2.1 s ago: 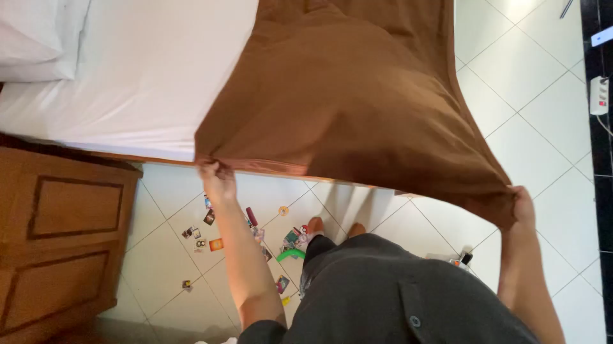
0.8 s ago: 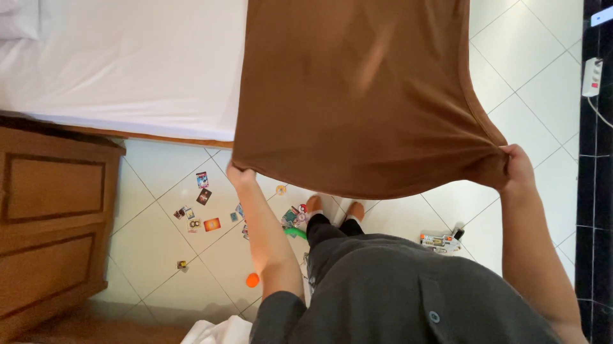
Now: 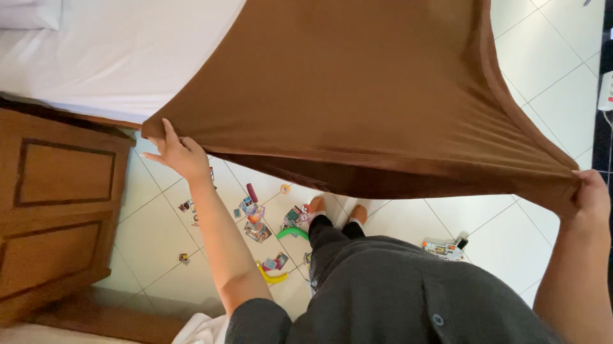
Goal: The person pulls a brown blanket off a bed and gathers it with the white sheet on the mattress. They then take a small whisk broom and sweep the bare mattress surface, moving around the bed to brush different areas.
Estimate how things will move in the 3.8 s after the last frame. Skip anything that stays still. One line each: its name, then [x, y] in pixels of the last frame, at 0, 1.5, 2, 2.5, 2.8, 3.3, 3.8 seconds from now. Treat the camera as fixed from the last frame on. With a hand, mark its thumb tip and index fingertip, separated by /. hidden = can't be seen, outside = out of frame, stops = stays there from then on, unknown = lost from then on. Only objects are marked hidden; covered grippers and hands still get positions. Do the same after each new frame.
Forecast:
brown blanket: [354, 86] [368, 94] [357, 75] [357, 75] [359, 72] [337, 68] [335, 78]
left hand: [181, 142]/[165, 121] [354, 173]/[348, 162] [338, 164]/[333, 155] [240, 122]/[234, 121] [247, 125]/[237, 124] [228, 130]/[232, 131] [217, 136]/[215, 138]
right hand: [578, 172]/[561, 160] [525, 221]/[515, 211] [425, 193]/[428, 185] [342, 119]/[342, 115] [305, 93]/[305, 89] [279, 101]/[282, 99] [296, 99]/[297, 97]

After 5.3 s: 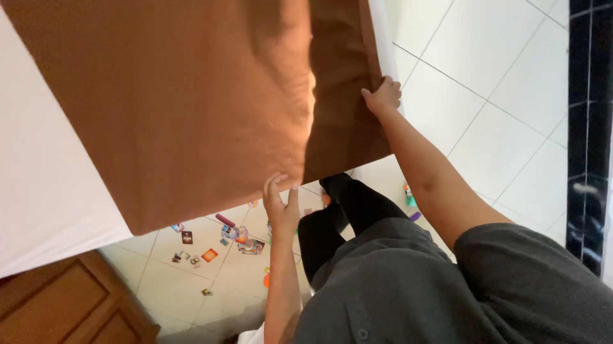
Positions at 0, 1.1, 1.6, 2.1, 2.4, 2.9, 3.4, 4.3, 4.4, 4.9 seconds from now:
brown blanket: [220, 86] [275, 164] [327, 138] [322, 124] [333, 122] [335, 134] [335, 134] [242, 3] [248, 8] outside
left hand: [294, 185]/[285, 178] [408, 197]/[406, 191] [380, 168]/[378, 150] [387, 178]/[383, 176] [399, 182]/[395, 180] [410, 177]/[407, 171] [376, 181]/[371, 175] [333, 46]/[330, 45] [329, 35]/[326, 34] [378, 28]/[376, 27]
right hand: [361, 91]/[384, 76] [387, 141]/[384, 142] [388, 143]/[388, 151] [359, 30]/[351, 28] [380, 37]/[372, 37] [386, 33]/[382, 32] [377, 97]/[374, 96] outside outside outside

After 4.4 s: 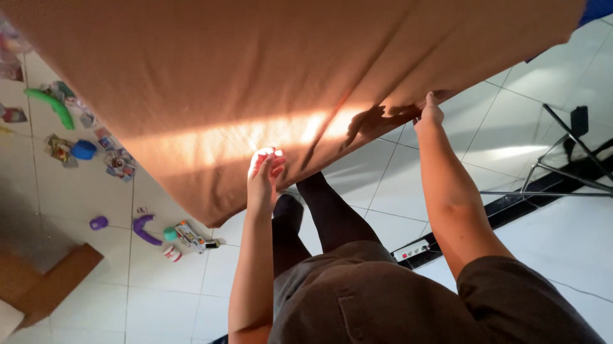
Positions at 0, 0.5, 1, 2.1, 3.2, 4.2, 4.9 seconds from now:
brown blanket: [278, 67] [299, 85] [347, 82] outside [372, 43] [344, 76] [303, 94]
left hand: [271, 156]/[272, 152] [282, 201]/[283, 198] [325, 205]/[326, 202] [501, 54]/[499, 57] [311, 163]/[313, 161] [283, 182]/[287, 176] [230, 214]/[233, 203]
right hand: [432, 92]/[426, 100] [437, 103]/[434, 100] [489, 79]/[461, 75] outside/[609, 15] [441, 92]/[432, 100] [442, 106]/[458, 100] [325, 159]/[325, 153]

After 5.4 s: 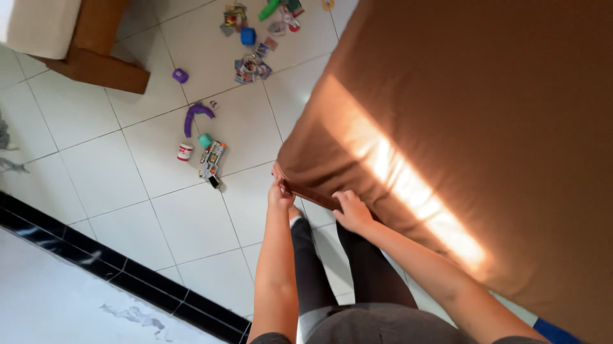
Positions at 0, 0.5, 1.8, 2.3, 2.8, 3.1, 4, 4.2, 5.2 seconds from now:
brown blanket: [469, 124] [427, 125] [423, 144] [456, 74] stops
left hand: [278, 176]/[284, 172] [286, 172]/[290, 169] [235, 162]/[243, 160] [150, 184]/[161, 175] [64, 236]/[62, 224] [23, 187]/[25, 172] outside outside outside
right hand: [334, 212]/[335, 195] [293, 195]/[299, 180] [308, 176]/[316, 160] [278, 163]/[283, 154] [176, 130]/[180, 113] [165, 73]/[168, 56] outside outside outside

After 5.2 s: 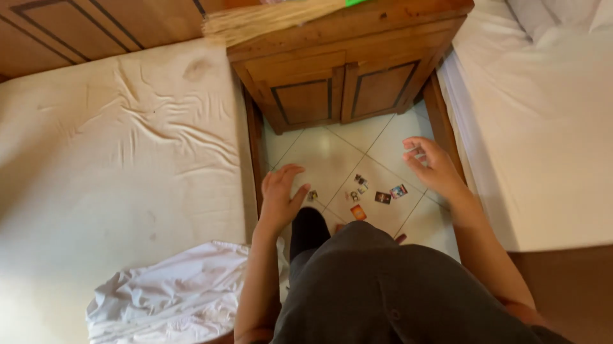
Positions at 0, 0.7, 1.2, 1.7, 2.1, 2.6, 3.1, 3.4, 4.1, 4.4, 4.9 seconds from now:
whisk broom with green handle: [283, 14] [283, 14] outside [404, 74] [481, 211] outside outside outside outside outside outside
left hand: [305, 183]/[298, 166] [274, 36]/[266, 5] [265, 3]/outside [388, 53]/[411, 37] [512, 183]/[547, 194] [573, 244]/[599, 252] outside [597, 237]/[592, 233] [594, 238]/[586, 224] [594, 236]/[584, 233] [566, 234]/[555, 233]
right hand: [406, 158]/[407, 144] [404, 73]/[411, 68] [384, 56]/[391, 54] [438, 169]/[470, 154] [417, 292]/[424, 309] [460, 328]/[450, 336] outside outside outside outside outside

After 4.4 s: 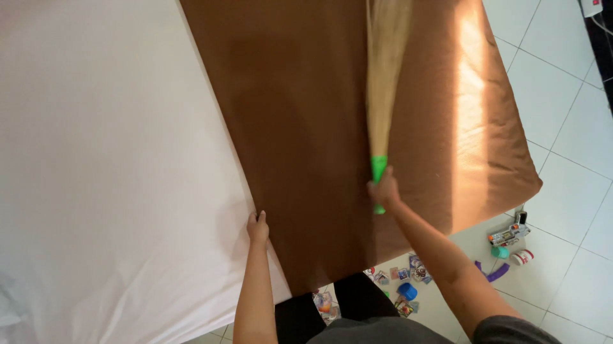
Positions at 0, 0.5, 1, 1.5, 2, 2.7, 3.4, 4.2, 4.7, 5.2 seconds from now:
brown blanket: [354, 119] [354, 119] [354, 119] [354, 119] [354, 119] [381, 203] [394, 199] [425, 245] stops
whisk broom with green handle: [383, 91] [287, 137] [263, 220] [311, 150] [364, 182] [355, 209] [373, 197] [490, 209] [477, 218] [454, 207]
left hand: [263, 211]/[262, 209] [268, 230]/[268, 228] [279, 252]/[279, 249] [295, 274]/[291, 282] [298, 295]/[290, 292] [296, 306]/[301, 308] [295, 307]/[299, 308] outside [380, 333]/[377, 331] [393, 318]/[390, 315]
right hand: [371, 183]/[387, 172] [373, 193]/[375, 181] [354, 233]/[347, 222] [345, 223]/[348, 210] [389, 243]/[391, 232] [390, 263]/[391, 250] [385, 253]/[387, 239] [448, 277]/[447, 277] [453, 289]/[453, 290] [437, 280]/[442, 283]

